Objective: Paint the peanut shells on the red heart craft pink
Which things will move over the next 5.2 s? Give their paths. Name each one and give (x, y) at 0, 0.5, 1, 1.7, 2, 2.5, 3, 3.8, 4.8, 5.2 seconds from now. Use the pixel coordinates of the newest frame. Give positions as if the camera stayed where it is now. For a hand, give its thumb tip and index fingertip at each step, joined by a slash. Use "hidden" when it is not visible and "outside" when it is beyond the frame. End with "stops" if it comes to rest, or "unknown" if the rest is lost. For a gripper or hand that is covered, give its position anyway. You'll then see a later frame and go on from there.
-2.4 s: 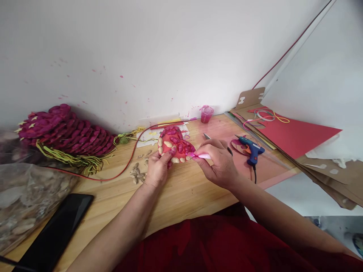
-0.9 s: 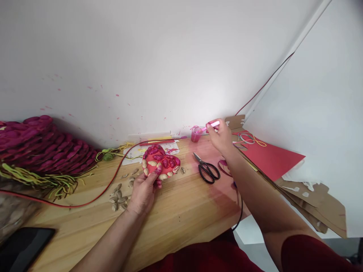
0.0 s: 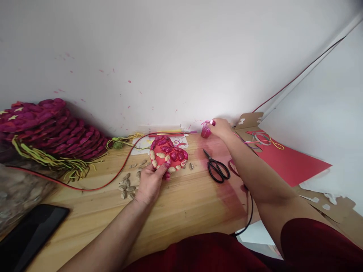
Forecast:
pink and white paintbrush: (211, 123) (225, 131) (204, 170) (199, 177) (198, 176) (197, 177) (197, 178) (198, 177) (203, 173) (203, 174)
right hand: (209, 123)/(210, 126) (222, 125)/(223, 130) (202, 168)/(204, 170) (196, 177)/(198, 177) (195, 176)/(196, 177) (193, 177)/(195, 178) (194, 178)/(195, 179) (195, 177)/(197, 178) (200, 174)/(201, 175) (199, 174)/(200, 175)

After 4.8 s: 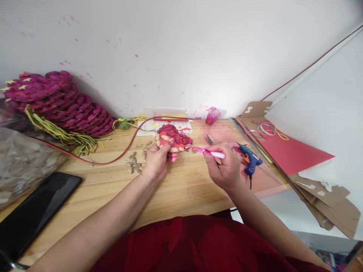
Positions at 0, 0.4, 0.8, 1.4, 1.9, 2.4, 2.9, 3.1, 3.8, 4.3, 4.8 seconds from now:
right hand: (204, 153)/(206, 153) (204, 153)/(205, 153) (205, 151)/(207, 151) (205, 151)/(206, 151) (206, 151)/(208, 151) (209, 149)/(210, 149) (210, 147)/(212, 148) (211, 149)/(213, 148) (202, 156)/(203, 156) (199, 156)/(201, 156) (204, 154)/(204, 154)

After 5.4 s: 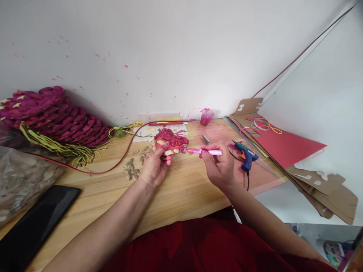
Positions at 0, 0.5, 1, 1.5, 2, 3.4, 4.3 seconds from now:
right hand: (203, 151)/(204, 151) (209, 146)/(210, 146) (207, 148)/(208, 149) (210, 147)/(211, 147) (209, 146)/(212, 146) (209, 149)/(210, 149) (207, 149)/(208, 149)

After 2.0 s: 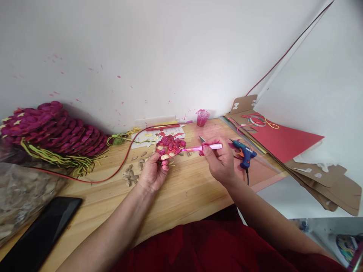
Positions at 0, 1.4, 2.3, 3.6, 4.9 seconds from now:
left hand: (164, 151)/(162, 151) (164, 150)/(162, 150) (169, 148)/(164, 151) (174, 152)/(169, 154) (173, 156)/(172, 160)
right hand: (204, 147)/(206, 147) (204, 150)/(205, 150) (202, 150)/(204, 150) (202, 147)/(204, 148) (198, 149)/(200, 150)

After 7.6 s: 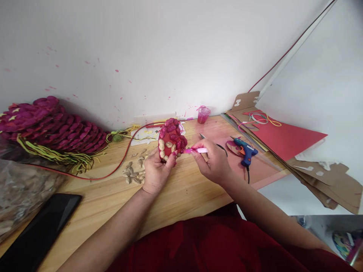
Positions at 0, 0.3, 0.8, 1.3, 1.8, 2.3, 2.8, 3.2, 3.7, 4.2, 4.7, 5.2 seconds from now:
pink and white paintbrush: (195, 150) (197, 149) (195, 153) (197, 149) (201, 147) (201, 145) (201, 145) (200, 145) (202, 143) (201, 146) (203, 143) (205, 143)
left hand: (174, 152)/(174, 160) (174, 153)/(173, 162) (174, 152)/(173, 162) (174, 153)/(173, 159) (173, 152)/(171, 155) (174, 151)/(171, 154) (175, 152)/(172, 158) (175, 152)/(173, 158) (177, 150)/(172, 153) (176, 151)/(172, 155) (175, 150)/(172, 155) (175, 149)/(170, 149)
right hand: (193, 151)/(193, 151) (195, 148)/(196, 150) (192, 153)/(192, 155) (197, 147)/(198, 149) (199, 146)/(201, 148) (199, 145)/(201, 146) (199, 144)/(201, 146) (198, 144)/(199, 145) (201, 142)/(203, 144) (199, 145)/(201, 147) (202, 142)/(203, 144) (204, 142)/(205, 143)

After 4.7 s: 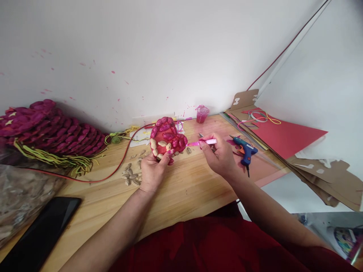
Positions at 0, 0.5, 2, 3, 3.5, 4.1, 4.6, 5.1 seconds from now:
left hand: (174, 151)/(171, 155) (174, 150)/(169, 150) stops

